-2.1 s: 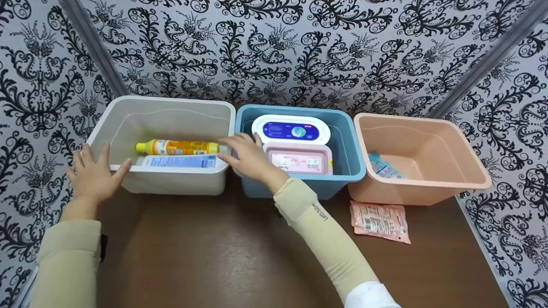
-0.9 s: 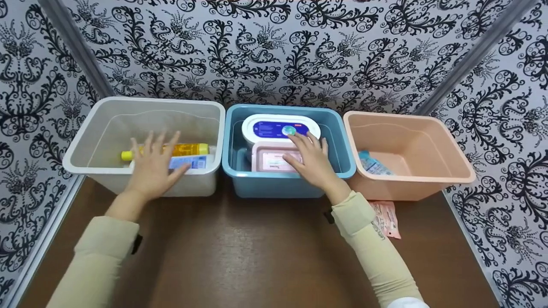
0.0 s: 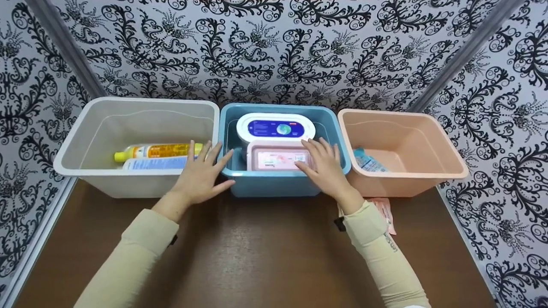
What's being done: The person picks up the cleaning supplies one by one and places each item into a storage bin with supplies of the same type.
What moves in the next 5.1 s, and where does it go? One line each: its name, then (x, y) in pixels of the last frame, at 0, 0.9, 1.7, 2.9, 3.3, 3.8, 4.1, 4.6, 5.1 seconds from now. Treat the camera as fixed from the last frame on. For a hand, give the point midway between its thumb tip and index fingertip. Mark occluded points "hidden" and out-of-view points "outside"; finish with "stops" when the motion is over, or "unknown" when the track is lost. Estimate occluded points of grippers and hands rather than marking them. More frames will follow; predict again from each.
pink floral refill pouch: (379, 212) (379, 212) (379, 212) (379, 212) (379, 212) (360, 200) (361, 201) stops
right hand: (300, 154) (320, 166) (349, 197) (348, 217) (348, 218) (349, 215) (353, 216) (361, 212) (371, 207)

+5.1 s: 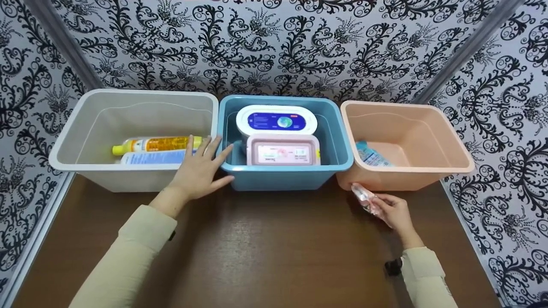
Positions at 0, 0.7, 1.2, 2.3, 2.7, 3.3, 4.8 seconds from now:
pink floral refill pouch: (370, 204) (375, 203) (381, 202) (398, 185) (412, 168) (418, 144) (404, 131)
right hand: (373, 202) (380, 196) (389, 194) (413, 176) (429, 157) (439, 130) (416, 119)

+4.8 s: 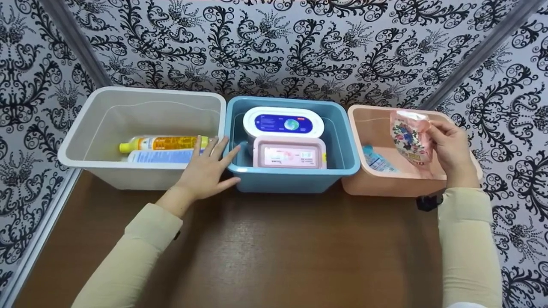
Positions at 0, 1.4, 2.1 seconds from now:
pink floral refill pouch: (412, 138) (410, 139) (374, 164)

